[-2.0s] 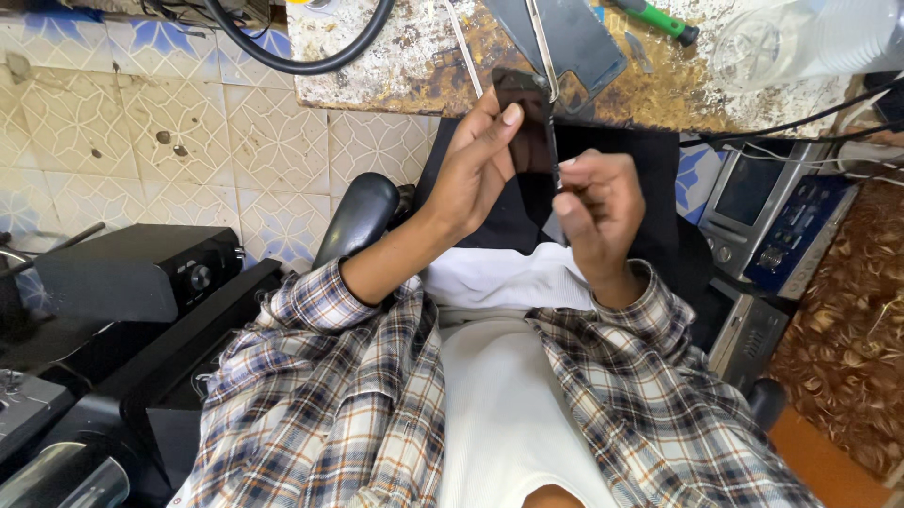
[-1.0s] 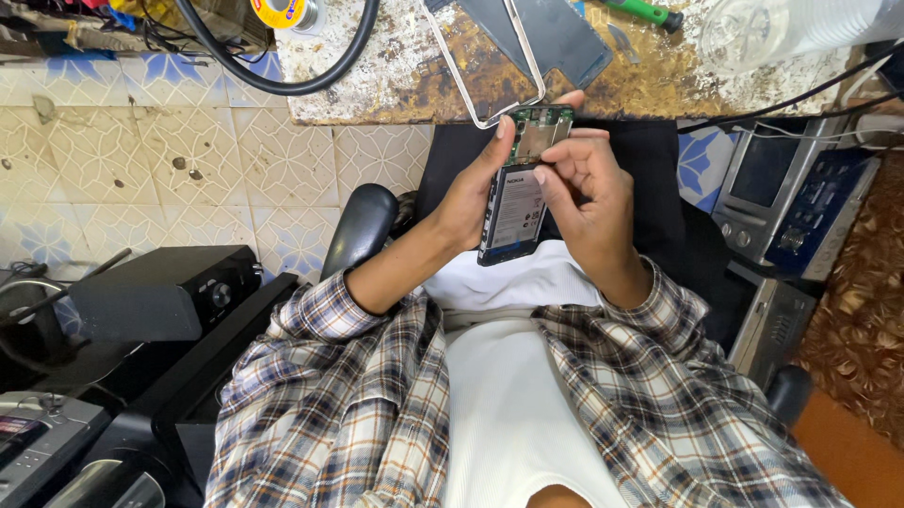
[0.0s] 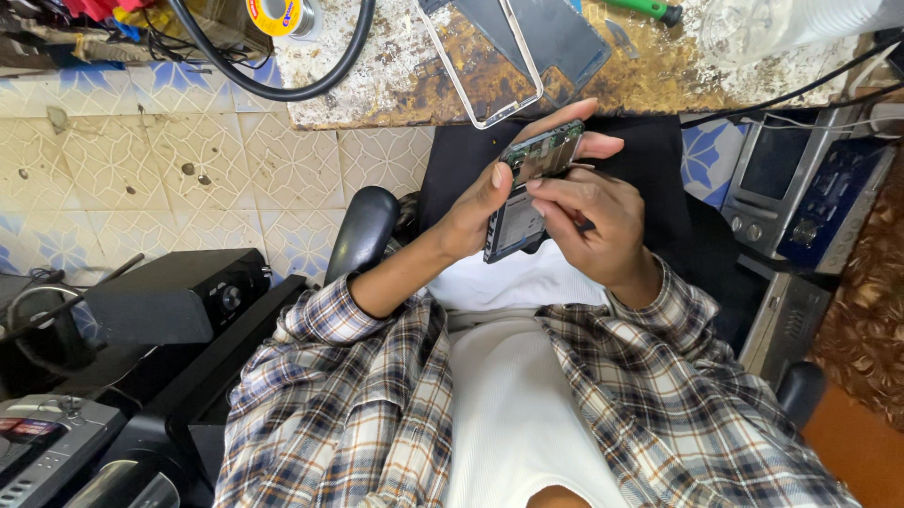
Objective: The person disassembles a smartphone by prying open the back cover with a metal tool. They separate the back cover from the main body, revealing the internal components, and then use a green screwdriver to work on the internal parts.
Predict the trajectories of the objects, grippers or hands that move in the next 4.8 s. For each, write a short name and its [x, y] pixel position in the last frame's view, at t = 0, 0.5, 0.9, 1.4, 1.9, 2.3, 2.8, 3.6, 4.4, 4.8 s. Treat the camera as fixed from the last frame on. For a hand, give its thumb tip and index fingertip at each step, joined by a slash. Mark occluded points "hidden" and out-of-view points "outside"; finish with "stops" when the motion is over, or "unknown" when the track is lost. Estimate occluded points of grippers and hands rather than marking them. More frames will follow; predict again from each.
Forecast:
opened Nokia smartphone body: [527, 192] [527, 191] [526, 190] [520, 183] [510, 175] [516, 179] [517, 181] [521, 190] [520, 186] [500, 165]
left hand: [501, 173]/[592, 107] [502, 180]/[588, 104] [496, 166]/[585, 103] [480, 130]/[577, 92] [459, 106]/[563, 79] [488, 136]/[570, 89] [497, 133]/[570, 94] [523, 147]/[577, 111] [509, 129]/[576, 106] [442, 95]/[545, 69]
right hand: [534, 197]/[527, 178] [535, 203]/[529, 186] [534, 202]/[527, 190] [527, 206]/[522, 200] [529, 199]/[523, 194] [532, 193]/[530, 168] [534, 185]/[534, 164] [534, 180]/[549, 176] [533, 180]/[538, 173] [541, 185]/[545, 177]

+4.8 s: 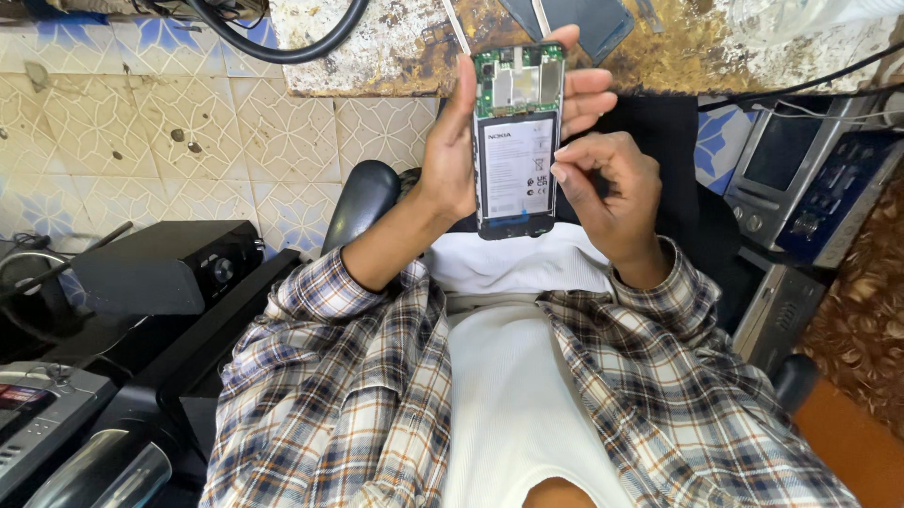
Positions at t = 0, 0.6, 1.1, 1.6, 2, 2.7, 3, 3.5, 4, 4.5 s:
opened Nokia smartphone body: [518, 141] [498, 116] [497, 113] [490, 116] [490, 115] [484, 111] [477, 106] [465, 136] [483, 189] [476, 174]
phone housing frame with camera cutout: [499, 17] [499, 17] [499, 17] [499, 17] [499, 17] [499, 17] [499, 17] [499, 17] [499, 17] outside
dark gray phone back cover: [579, 17] [579, 17] [579, 17] [579, 17] [579, 17] [579, 17] [579, 17] [579, 17] outside outside
left hand: [460, 60]/[573, 37] [430, 36]/[547, 26] [430, 29]/outside [418, 28]/outside [416, 34]/outside [406, 36]/outside [395, 27]/outside [381, 63]/[460, 9] [476, 127]/[477, 89] [480, 109]/[476, 59]
right hand: [560, 165]/[564, 157] [508, 192]/[527, 171] [514, 184]/[516, 179] [518, 187]/[507, 179] [521, 173]/[523, 165] [521, 167]/[523, 175] [540, 149]/[531, 148] outside [584, 37]/outside [564, 70]/[575, 4]

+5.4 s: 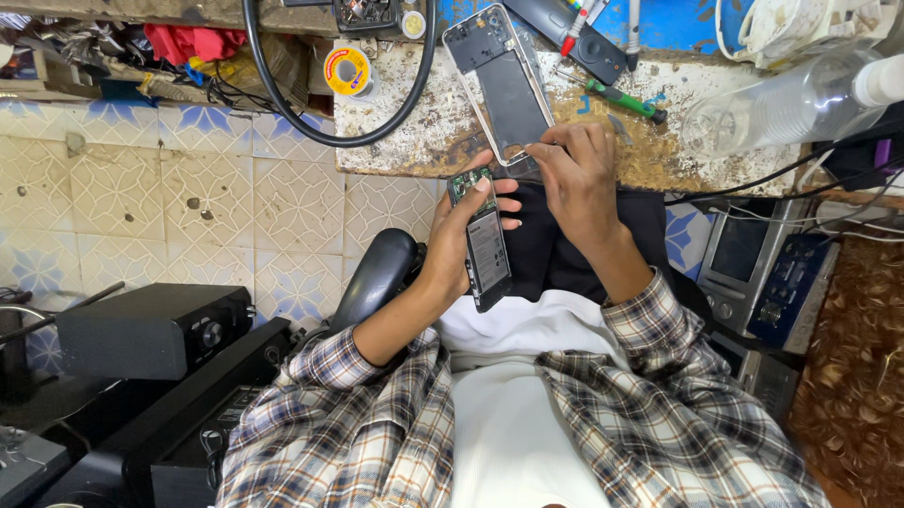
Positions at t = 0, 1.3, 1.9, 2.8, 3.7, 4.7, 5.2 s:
opened Nokia smartphone body: [482, 237] [478, 238] [467, 224] [454, 211] [444, 201] stops
phone housing frame with camera cutout: [499, 86] [521, 101] [510, 104] [495, 108] [484, 92] [545, 64] [545, 65]
dark gray phone back cover: [510, 96] [486, 102] stops
left hand: [482, 185]/[486, 155] [469, 184]/[476, 155] [385, 171]/[476, 129] [376, 159]/[454, 119] [369, 151]/[431, 115] stops
right hand: [538, 151]/[528, 149] [550, 168]/[542, 167] [541, 170]/[534, 167] [527, 177]/[522, 171] [453, 112]/[483, 71] [593, 65]/[572, 55] [600, 68]/[561, 51]

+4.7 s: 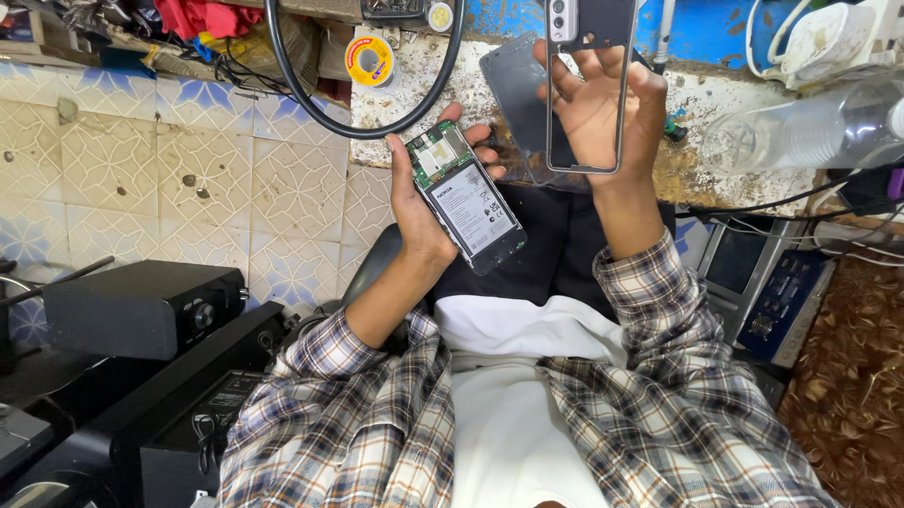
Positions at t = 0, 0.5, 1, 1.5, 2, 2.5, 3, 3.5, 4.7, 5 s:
opened Nokia smartphone body: [465, 196] [465, 196] [465, 196] [453, 189] [431, 173] stops
phone housing frame with camera cutout: [588, 71] [584, 71] [572, 84] [582, 82] [586, 82] [584, 83] [582, 85] [577, 87] [561, 73] [558, 74]
left hand: [392, 139]/[458, 106] [392, 138]/[458, 108] [392, 139]/[460, 107] [366, 143]/[442, 94] [339, 134]/[412, 77] [347, 130]/[425, 78] [351, 129]/[430, 80] stops
right hand: [629, 73]/[608, 61] [633, 75]/[595, 55] [620, 76]/[589, 59] [632, 80]/[603, 63] [638, 79]/[603, 60] [636, 80]/[602, 61] [632, 82]/[601, 65] [627, 82]/[598, 64] [518, 110]/[531, 60] [513, 117]/[523, 72]

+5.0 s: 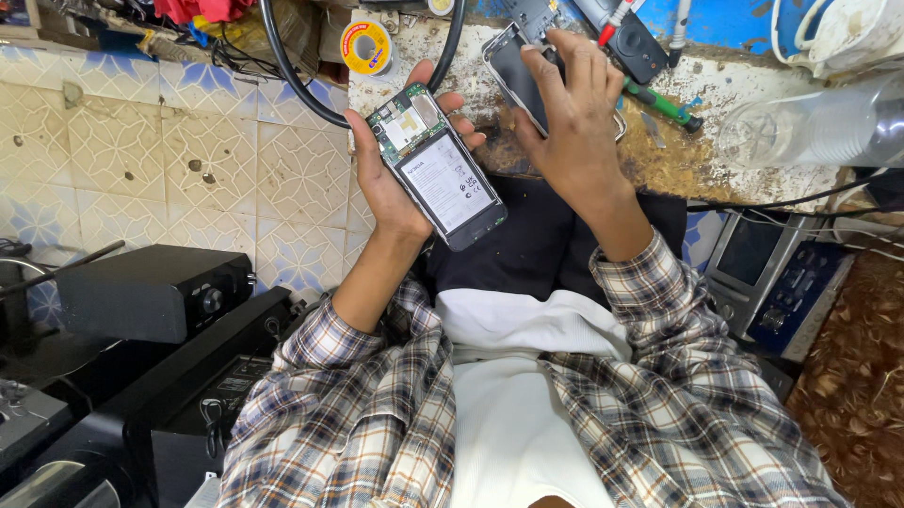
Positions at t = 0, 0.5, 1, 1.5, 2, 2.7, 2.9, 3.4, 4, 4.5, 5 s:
opened Nokia smartphone body: [436, 167] [439, 172] [465, 141] [466, 97] [459, 102] [455, 92] [454, 91] [456, 89] [466, 90] [459, 87] [456, 88]
phone housing frame with camera cutout: [565, 59] [551, 98] [551, 98] [562, 98] [553, 106] [528, 105] stops
green screwdriver: [657, 102] [657, 102] [657, 102] [657, 102] [657, 102] [658, 102] [652, 100] [669, 109] [686, 65] [549, 162] [537, 162]
left hand: [350, 117]/[430, 68] [349, 123]/[435, 71] [397, 116]/[484, 57] [424, 87]/[485, 35] [407, 85]/[478, 71] [395, 78]/[485, 62] [390, 77]/[480, 57] [390, 76]/[492, 57] [397, 70]/[523, 74] [391, 70]/[507, 57] [390, 74]/[505, 60]
right hand: [518, 106]/[528, 57] [543, 118]/[537, 98] [532, 188]/[510, 175] [604, 132]/[609, 110] [575, 139]/[579, 113] [656, 108]/[673, 87] [646, 111]/[667, 99] [659, 113]/[674, 103] [702, 55]/[723, 40] [546, 162]/[565, 156] [537, 164]/[553, 160]

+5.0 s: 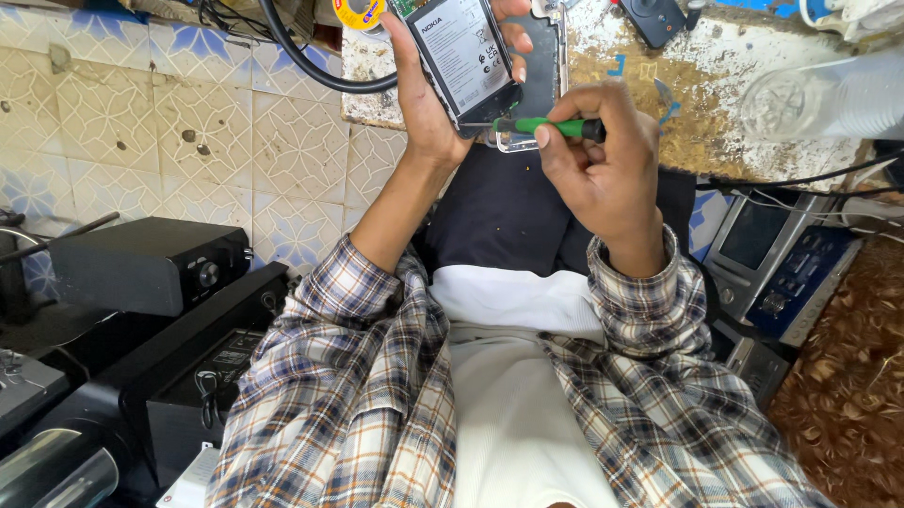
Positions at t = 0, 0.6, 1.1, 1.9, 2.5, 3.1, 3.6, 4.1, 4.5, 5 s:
opened Nokia smartphone body: [456, 42] [448, 36] [447, 31] [475, 18] [452, 21] [453, 17] [454, 16] [497, 88] [484, 75] [423, 51]
green screwdriver: [542, 127] [526, 135] [529, 137] [579, 86] [552, 106] [556, 99] [592, 83] [639, 42] [633, 55] [559, 126]
left hand: [385, 24]/[511, 11] [388, 35]/[497, 30] [387, 33]/[489, 31] outside/[505, 14] [375, 4]/[483, 4] outside/[484, 2] outside/[493, 13] [463, 56]/[545, 43] [451, 36]/[534, 34] [351, 39]/[472, 11]
right hand: [542, 127]/[560, 123] [541, 141]/[534, 135] [520, 139]/[533, 125] [583, 88]/[585, 75] [561, 85]/[555, 84] [548, 99]/[551, 71] [609, 78]/[602, 70] [659, 34]/[655, 39] [646, 45]/[638, 48] [571, 113]/[563, 110]

